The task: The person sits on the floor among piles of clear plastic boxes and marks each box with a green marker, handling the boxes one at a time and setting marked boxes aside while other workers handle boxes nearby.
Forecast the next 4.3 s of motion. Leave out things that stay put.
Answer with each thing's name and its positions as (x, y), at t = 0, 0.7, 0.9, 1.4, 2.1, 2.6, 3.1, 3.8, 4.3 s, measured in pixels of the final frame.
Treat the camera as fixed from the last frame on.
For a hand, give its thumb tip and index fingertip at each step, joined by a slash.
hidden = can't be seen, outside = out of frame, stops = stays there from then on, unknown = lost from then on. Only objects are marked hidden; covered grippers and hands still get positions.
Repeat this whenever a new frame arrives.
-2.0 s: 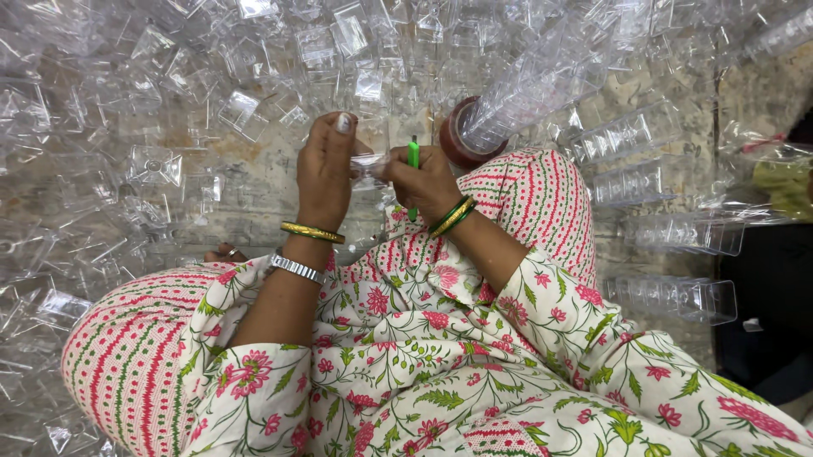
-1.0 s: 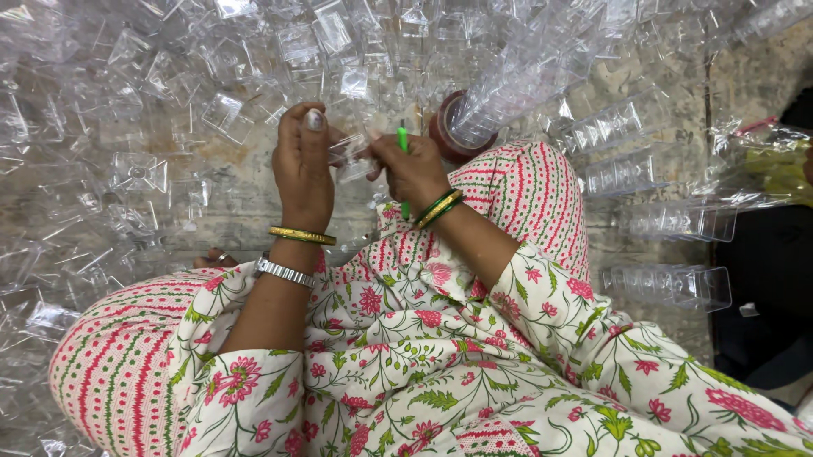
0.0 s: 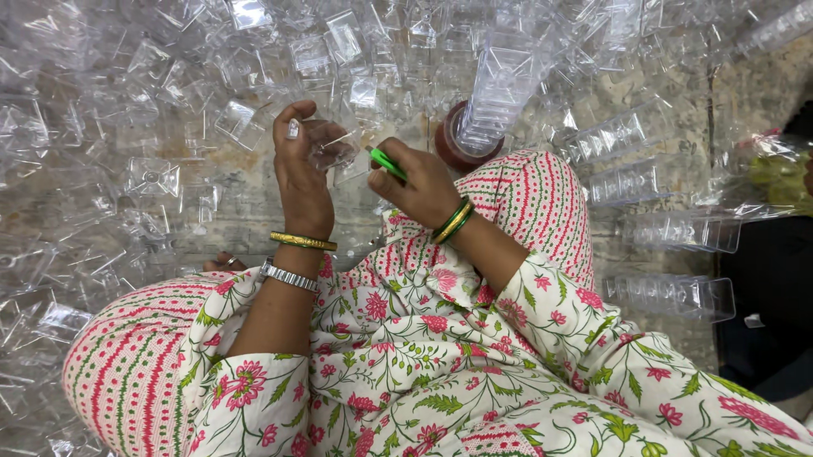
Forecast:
green marker-like tool: (387, 164) (376, 173) (380, 164) (399, 164) (400, 132) (376, 161) (381, 174) (372, 156) (384, 180)
clear plastic box: (334, 152) (337, 156) (343, 156) (364, 144) (403, 133) (411, 131) stops
clear plastic box: hidden hidden hidden hidden hidden (315, 170) (343, 200) (323, 176) (306, 177)
left hand: (296, 125)/(309, 105) (306, 129)/(289, 99) (308, 131)/(296, 102) (345, 137)/(329, 122) (272, 186)/(210, 144) (325, 169)/(285, 154) (312, 166)/(331, 164) (285, 156)/(310, 168) (257, 153)/(279, 154)
right hand: (369, 179)/(381, 162) (354, 176)/(384, 185) (353, 184)/(385, 178) (366, 175)/(389, 165) (395, 140)/(400, 138) (350, 169)/(347, 138) (358, 181)/(348, 170) (377, 158)/(378, 156) (354, 201)/(362, 169)

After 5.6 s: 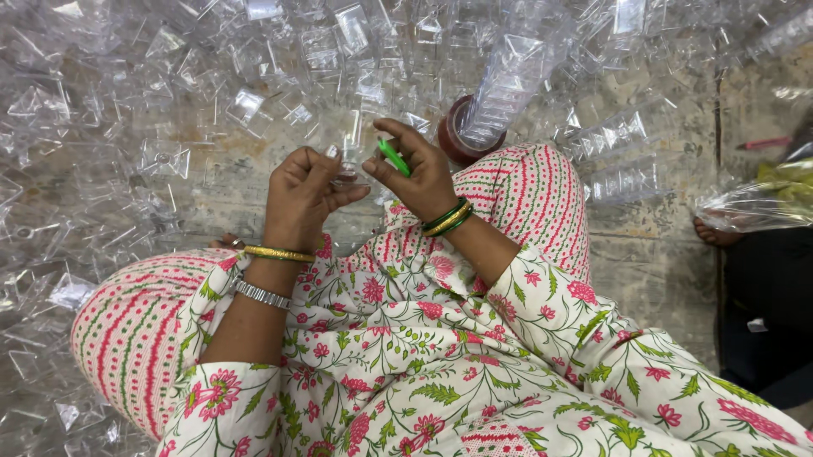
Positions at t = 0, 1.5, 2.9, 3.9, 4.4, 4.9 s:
green marker-like tool: (394, 157) (413, 135) (414, 132) (387, 139) (400, 164) (397, 170)
clear plastic box: (352, 152) (413, 130) hidden hidden hidden hidden
clear plastic box: hidden (331, 147) (367, 168) (337, 178) (356, 208) (330, 188)
left hand: (332, 157)/(333, 169) (336, 150)/(307, 126) (350, 178)/(345, 176) (301, 145)/(337, 185) (340, 173)/(353, 224) (305, 158)/(323, 198)
right hand: (363, 163)/(370, 117) (393, 132)/(396, 127) (388, 138)/(384, 143) (403, 135)/(380, 148) (386, 168)/(395, 170) (382, 178)/(396, 177)

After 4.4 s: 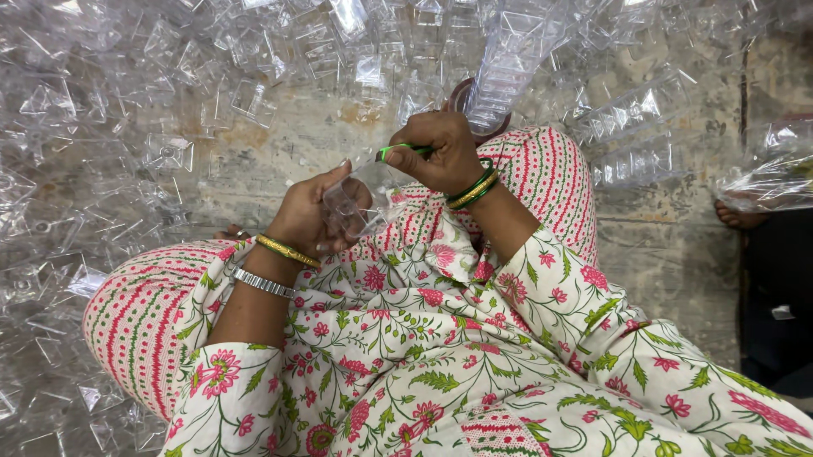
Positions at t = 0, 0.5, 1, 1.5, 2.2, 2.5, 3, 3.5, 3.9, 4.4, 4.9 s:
green marker-like tool: (400, 151) (398, 157) (383, 158) (405, 134) (423, 131) (413, 136) (424, 117) (426, 115) (417, 121) (407, 135) (391, 154)
clear plastic box: (360, 197) (333, 177) (316, 168) (322, 145) (349, 144) (343, 158) (391, 111) (424, 108) stops
clear plastic box: hidden hidden hidden hidden hidden hidden hidden hidden hidden (280, 111) (337, 161)
left hand: (342, 162)/(356, 213) (306, 148)/(325, 188) (267, 139)/(293, 149) (283, 124)/(297, 150) (323, 144)/(330, 145) (315, 147)/(312, 157) (319, 159)/(305, 176) (246, 113)/(200, 92) (274, 144)/(226, 110) (280, 136)/(268, 130) (304, 144)/(313, 157)
right hand: (385, 156)/(396, 157) (382, 166)/(397, 165) (366, 156)/(383, 166) (384, 142)/(401, 152) (390, 140)/(384, 128) (384, 145)/(377, 139) (407, 115)/(407, 100) (445, 121)/(431, 109) (411, 118)/(409, 108) (392, 133)/(390, 124) (364, 169)/(358, 155)

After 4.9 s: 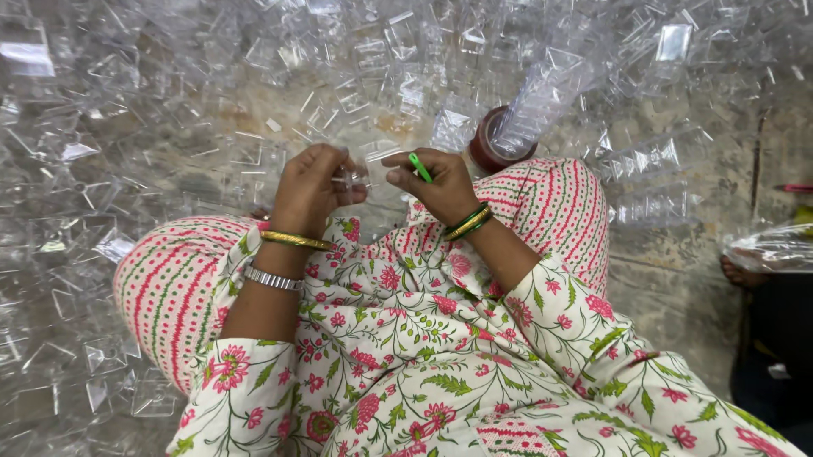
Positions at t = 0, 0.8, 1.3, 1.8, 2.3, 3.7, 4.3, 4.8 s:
green marker-like tool: (419, 168) (429, 158) (431, 159) (419, 171) (409, 182) (410, 152) (390, 167) (410, 155)
clear plastic box: (368, 166) (382, 176) (385, 178) (387, 188) (385, 195) (370, 172) (336, 163) (347, 152)
left hand: (342, 146)/(347, 160) (347, 141)/(368, 166) (362, 171)/(368, 161) (363, 190)/(369, 190) (361, 186)/(368, 184) (344, 151)/(363, 180) (293, 141)/(316, 154) (298, 136)/(317, 144)
right hand: (392, 178)/(388, 164) (400, 167)/(399, 159) (406, 163)/(405, 161) (403, 171)/(406, 164) (403, 170)/(402, 163) (408, 154)/(409, 144) (387, 171)/(390, 167) (401, 158)/(381, 179)

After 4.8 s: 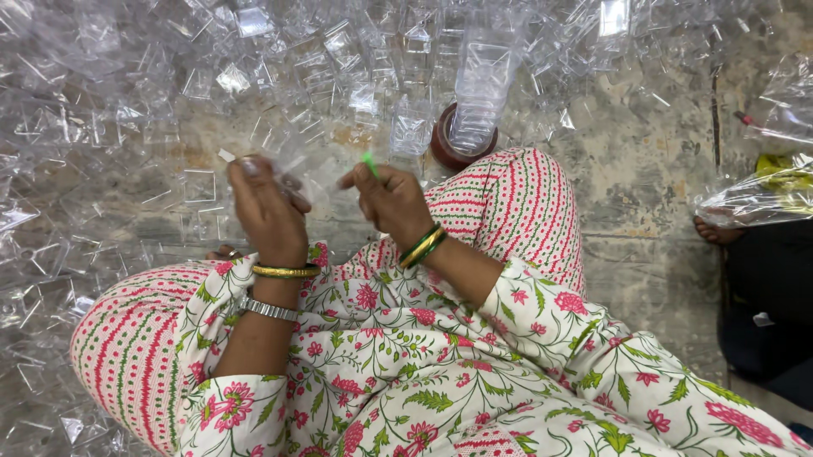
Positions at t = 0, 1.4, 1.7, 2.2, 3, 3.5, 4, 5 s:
green marker-like tool: (370, 165) (372, 186) (362, 157) (338, 188) (352, 212) (364, 193) (352, 220) (364, 196)
clear plastic box: (305, 171) (315, 184) (303, 177) (297, 178) (314, 196) (334, 194) (339, 184) (330, 189)
left hand: (249, 164)/(272, 168) (260, 167)/(280, 180) (247, 156)/(276, 163) (232, 161)/(259, 164) (299, 186)/(297, 161) (330, 203)/(326, 194) stops
right hand: (361, 170)/(345, 192) (344, 191)/(355, 213) (365, 164)/(356, 180) (345, 192)/(344, 199) (348, 211)/(329, 189) (366, 193)/(344, 171) (357, 213)/(333, 192) (366, 198)/(340, 181)

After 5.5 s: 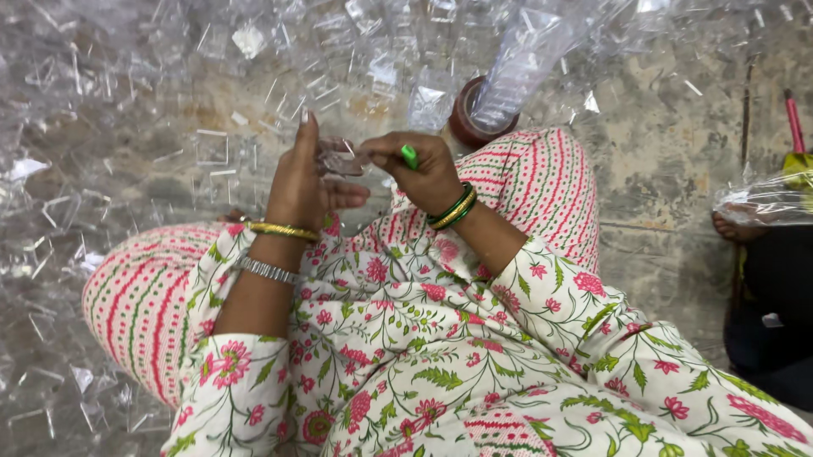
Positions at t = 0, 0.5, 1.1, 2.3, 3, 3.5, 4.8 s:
green marker-like tool: (409, 156) (372, 135) (387, 132) (425, 144) (435, 127) (434, 124) (430, 131)
clear plastic box: (340, 157) (322, 138) (318, 126) (360, 141) (370, 136) (367, 138) (361, 133)
left hand: (302, 115)/(350, 148) (269, 114)/(310, 124) (274, 117)/(293, 118) (338, 144)/(341, 154) (344, 158)/(349, 152) (343, 159)/(349, 149) (328, 131)/(332, 130)
right hand: (372, 158)/(361, 146) (379, 131)/(380, 149) (391, 131)/(373, 156) (405, 127)/(395, 127) (410, 123)/(398, 117) (405, 122)/(395, 119) (390, 140)/(386, 129)

